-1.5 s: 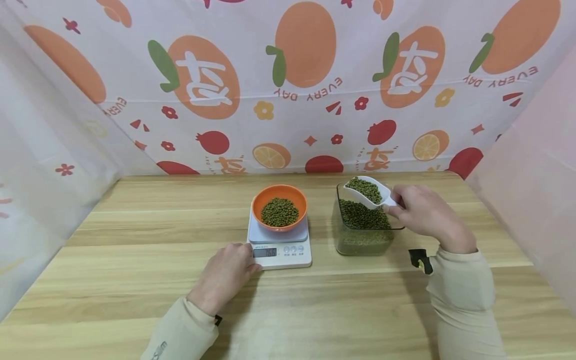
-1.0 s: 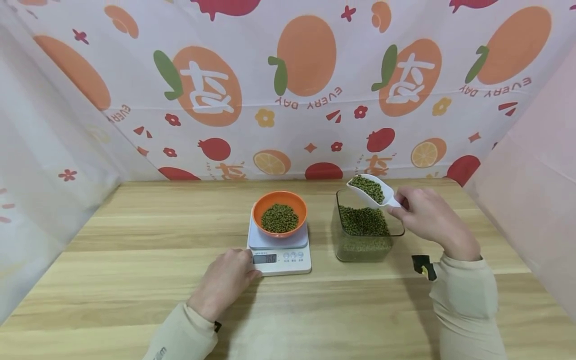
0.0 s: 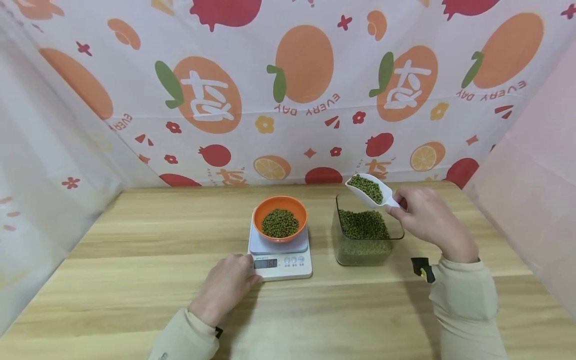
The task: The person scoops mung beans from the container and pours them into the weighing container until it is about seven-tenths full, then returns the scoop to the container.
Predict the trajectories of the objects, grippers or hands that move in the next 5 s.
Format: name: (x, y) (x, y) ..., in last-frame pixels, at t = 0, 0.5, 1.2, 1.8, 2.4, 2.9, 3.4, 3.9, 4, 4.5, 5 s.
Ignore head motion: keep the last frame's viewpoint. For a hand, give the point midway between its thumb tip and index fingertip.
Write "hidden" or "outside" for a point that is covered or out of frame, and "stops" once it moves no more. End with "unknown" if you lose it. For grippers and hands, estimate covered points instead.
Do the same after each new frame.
white plastic scoop: (371, 190) (348, 192) (322, 191) (311, 194) (304, 207) (302, 210) (305, 213) (303, 210) (303, 209) (301, 206) (299, 204)
right hand: (377, 210) (357, 211) (331, 208) (318, 206) (311, 215) (306, 216) (306, 216) (305, 211) (305, 211) (304, 205) (302, 202)

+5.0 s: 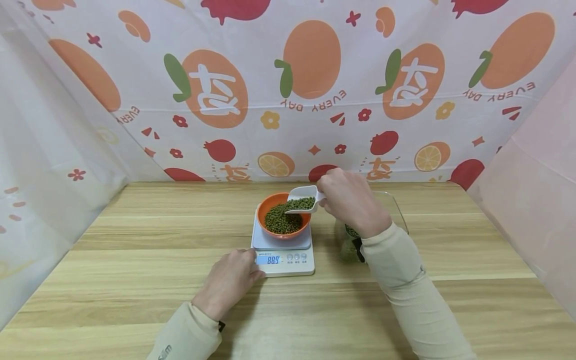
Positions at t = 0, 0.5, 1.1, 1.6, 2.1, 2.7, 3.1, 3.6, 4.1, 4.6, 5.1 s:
white plastic scoop: (304, 199) (310, 197) (312, 193) (309, 195) (313, 191) (326, 184) (349, 188) (362, 192) (368, 195) (371, 203) (373, 207)
right hand: (307, 197) (315, 191) (316, 182) (313, 188) (317, 192) (334, 191) (354, 194) (367, 196) (373, 199) (376, 205) (377, 208)

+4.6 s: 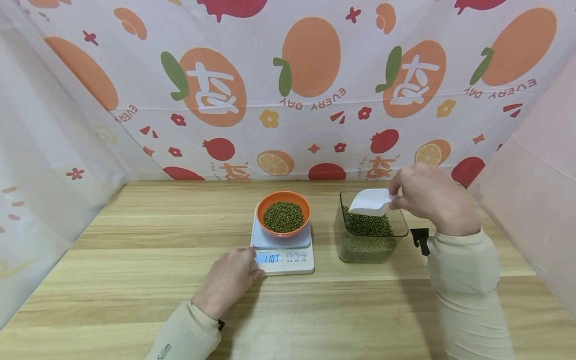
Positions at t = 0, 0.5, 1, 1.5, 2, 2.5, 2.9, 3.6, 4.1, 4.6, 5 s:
white plastic scoop: (371, 202) (373, 206) (374, 211) (375, 217) (373, 221) (372, 224) (371, 225) (367, 228) (364, 228) stops
right hand: (376, 204) (377, 207) (377, 212) (378, 218) (377, 222) (373, 226) (371, 229) (366, 232) (359, 234) stops

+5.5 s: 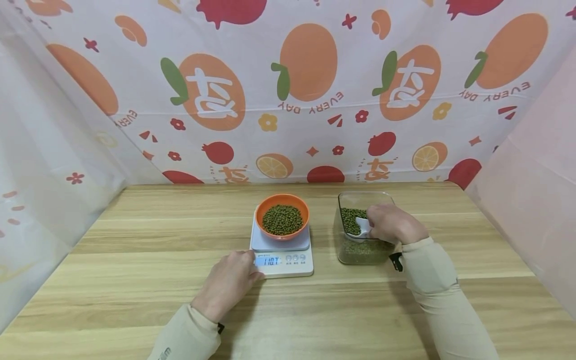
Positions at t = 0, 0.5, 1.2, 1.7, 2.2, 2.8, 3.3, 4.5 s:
white plastic scoop: (362, 227) (362, 227) (358, 223) (358, 219) (359, 218) (361, 214) (365, 205) (356, 196)
right hand: (357, 232) (358, 232) (358, 231) (361, 228) (366, 227) (367, 227) (372, 225) (364, 213)

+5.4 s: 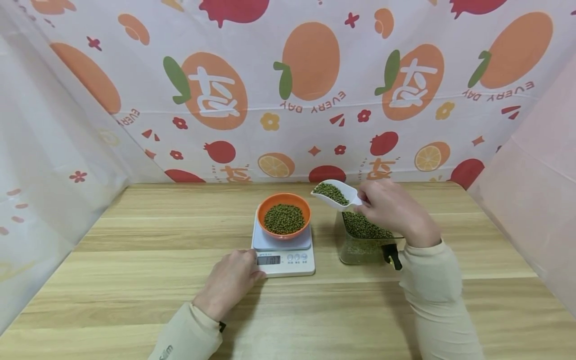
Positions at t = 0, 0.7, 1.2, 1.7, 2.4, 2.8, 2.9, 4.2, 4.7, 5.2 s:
white plastic scoop: (337, 195) (314, 196) (305, 205) (306, 207) (306, 201) (307, 199) (306, 198) (303, 195) (305, 195) (316, 190)
right hand: (343, 209) (321, 209) (311, 213) (309, 210) (315, 200) (316, 196) (317, 195) (310, 190) (312, 193) (324, 191)

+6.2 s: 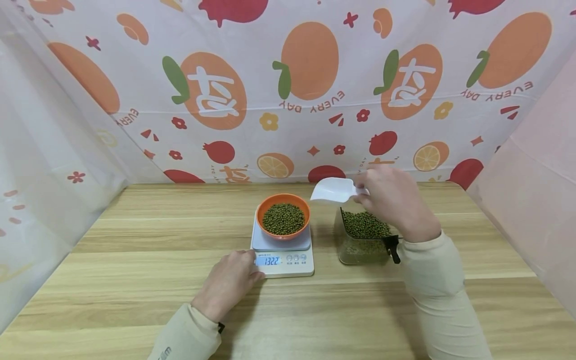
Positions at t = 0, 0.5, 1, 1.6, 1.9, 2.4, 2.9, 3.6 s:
white plastic scoop: (334, 190) (345, 192) (355, 192) (362, 198) (366, 200) (375, 205) (381, 213) (387, 222)
right hand: (342, 197) (352, 198) (362, 197) (370, 201) (372, 203) (382, 207) (387, 204) (384, 201)

